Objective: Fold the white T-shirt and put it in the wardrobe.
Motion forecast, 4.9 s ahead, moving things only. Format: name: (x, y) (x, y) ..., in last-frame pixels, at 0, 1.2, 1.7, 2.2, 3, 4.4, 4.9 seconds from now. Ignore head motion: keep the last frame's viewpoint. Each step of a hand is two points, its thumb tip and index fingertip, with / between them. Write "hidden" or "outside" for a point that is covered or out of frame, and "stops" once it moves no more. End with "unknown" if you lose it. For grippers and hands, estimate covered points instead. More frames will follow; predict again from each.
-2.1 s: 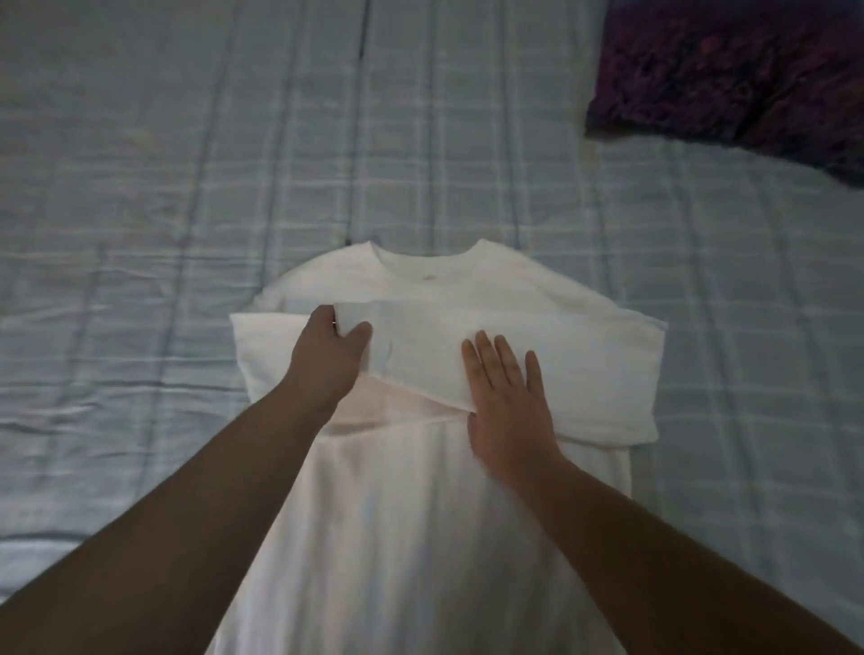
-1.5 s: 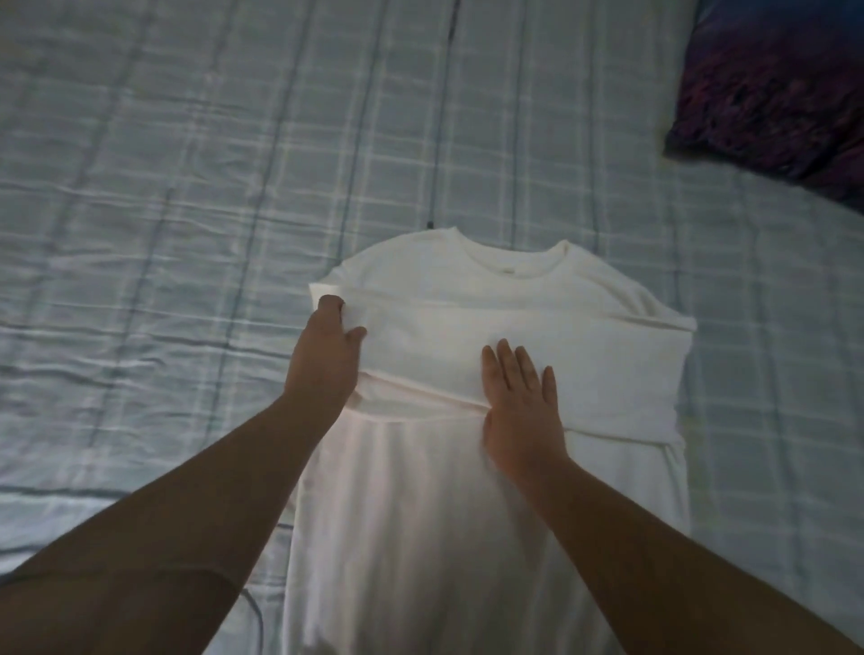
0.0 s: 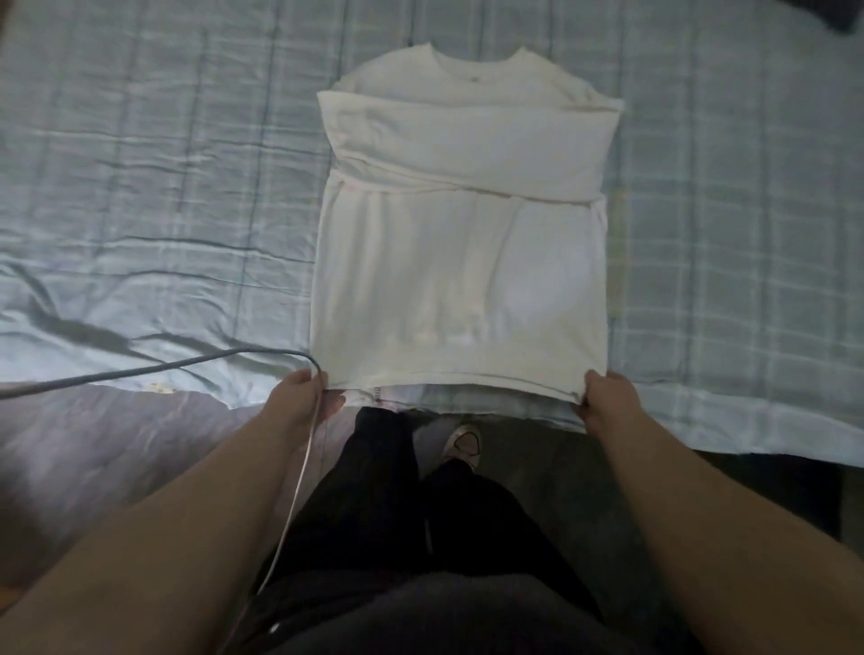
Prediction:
white T-shirt with mandala print: (466, 230) (455, 108) (468, 123) (468, 129) (466, 141) (482, 113) (462, 111)
left hand: (329, 377)/(332, 376) (307, 77)/(313, 67) (362, 59)/(360, 34) (385, 77)/(377, 47) (380, 153)/(377, 132) (612, 132)/(604, 106) (508, 57)/(539, 37)
right hand: (584, 379)/(581, 382) (646, 121)/(642, 108) (600, 70)/(599, 56) (574, 71)/(587, 52) (567, 154)/(575, 129) (591, 186)/(602, 193) (497, 144)/(516, 130)

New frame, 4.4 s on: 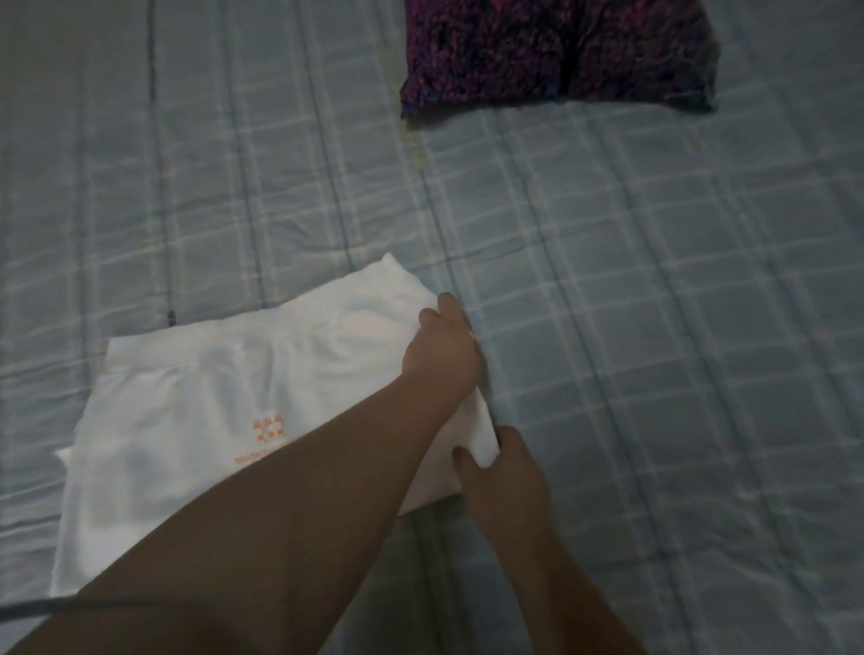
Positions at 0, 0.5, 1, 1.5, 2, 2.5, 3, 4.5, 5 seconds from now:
white T-shirt with mandala print: (263, 405) (206, 463) (147, 466) (141, 463) (161, 459) (209, 543) (215, 533) stops
left hand: (466, 339)/(444, 304) (247, 356)/(285, 309) (41, 467)/(55, 407) (72, 531)/(57, 500) (70, 551)/(79, 544) outside (159, 606)/(147, 549) outside/(159, 575) outside/(160, 568)
right hand: (458, 445)/(480, 441) (261, 512)/(274, 497) (46, 605)/(40, 574) (118, 614)/(89, 571) (251, 565)/(216, 487) outside/(284, 603) (231, 575)/(246, 508) outside/(235, 558) (296, 624)/(254, 549)

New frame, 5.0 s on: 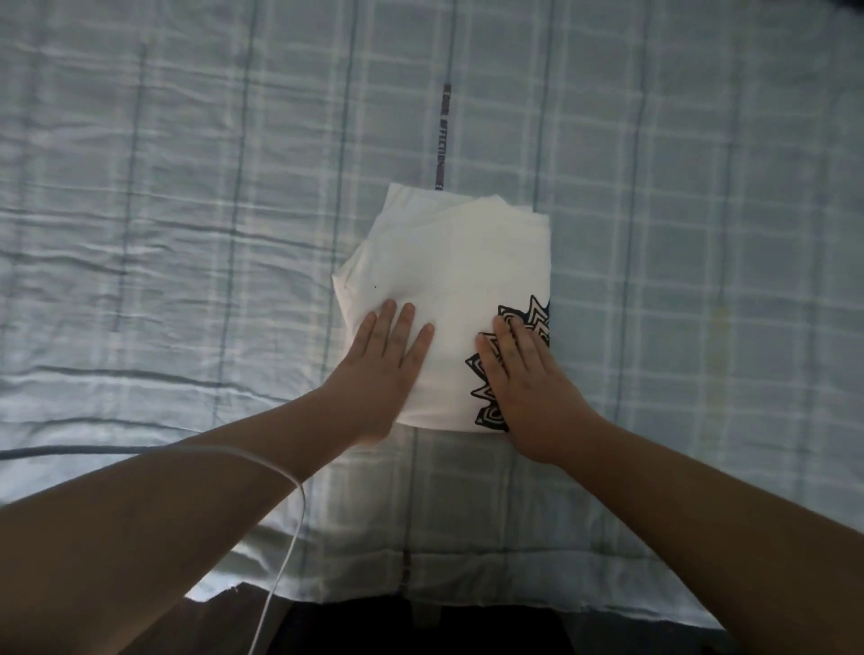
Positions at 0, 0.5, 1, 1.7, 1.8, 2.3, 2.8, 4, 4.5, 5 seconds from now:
white T-shirt with mandala print: (448, 311) (458, 265) (458, 235) (459, 237) (456, 237) (454, 245) (450, 377) hidden hidden hidden
left hand: (384, 387)/(422, 318) (410, 238)/(413, 254) (384, 209)/(364, 204) (379, 171)/(343, 185) (379, 200)/(329, 205) (383, 202)/(372, 234) (330, 367)/(336, 375) unknown
right hand: (510, 404)/(491, 335) (554, 264)/(516, 262) (546, 221)/(535, 226) (544, 219)/(548, 250) (543, 216)/(553, 241) (527, 219)/(534, 240) (560, 358)/(557, 348) unknown

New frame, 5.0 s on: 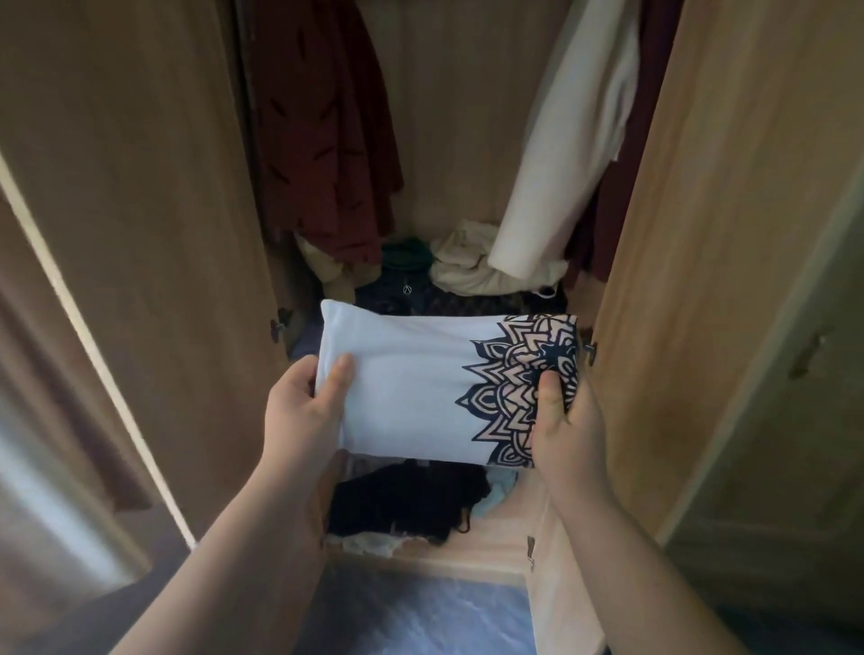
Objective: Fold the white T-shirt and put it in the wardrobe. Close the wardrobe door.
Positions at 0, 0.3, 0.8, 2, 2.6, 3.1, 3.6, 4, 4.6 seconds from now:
white T-shirt with mandala print: (448, 388) (441, 352) (423, 324) (425, 330) (428, 330) (415, 326) stops
wooden wardrobe door: (709, 270) (709, 270) (709, 270) (709, 270) (709, 270) (709, 270) (709, 270) (692, 313) (532, 277)
left hand: (346, 354)/(339, 388) (369, 327)/(364, 354) (375, 298)/(370, 319) (422, 322)/(419, 313) (421, 310)/(421, 303) (477, 353)/(479, 338) (634, 458)/(635, 436) (614, 448)/(614, 425) (451, 387)/(452, 376)
right hand: (550, 366)/(547, 351) (508, 328)/(510, 321) (467, 304)/(470, 304) (435, 313)/(441, 301) (441, 315)/(448, 309) (501, 354)/(514, 339) (674, 501)/(679, 478) (712, 444)/(695, 445) (486, 391)/(506, 370)

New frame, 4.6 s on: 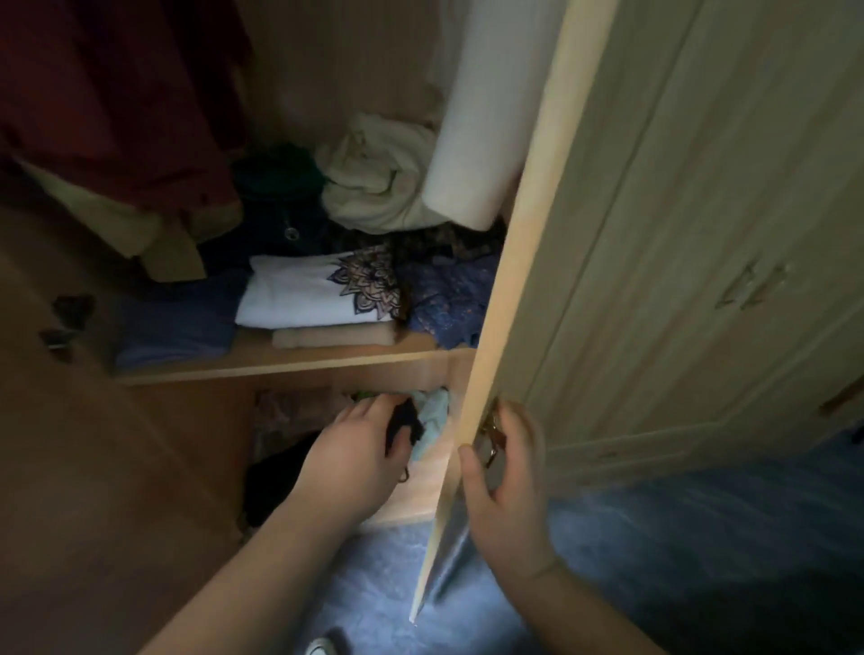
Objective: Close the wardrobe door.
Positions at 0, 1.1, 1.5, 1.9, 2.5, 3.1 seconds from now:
wooden wardrobe door: (547, 257) (454, 170) (382, 310) stops
wooden wardrobe door: (74, 466) (74, 466) (74, 466) (74, 466) (129, 262) (190, 179)
left hand: (405, 430)/(402, 404) (264, 400)/(255, 368) outside outside outside (305, 338)/(290, 316)
right hand: (469, 445)/(492, 398) (375, 364)/(364, 324) (131, 575)/(110, 506) outside (44, 591)/(34, 513) (355, 301)/(324, 245)

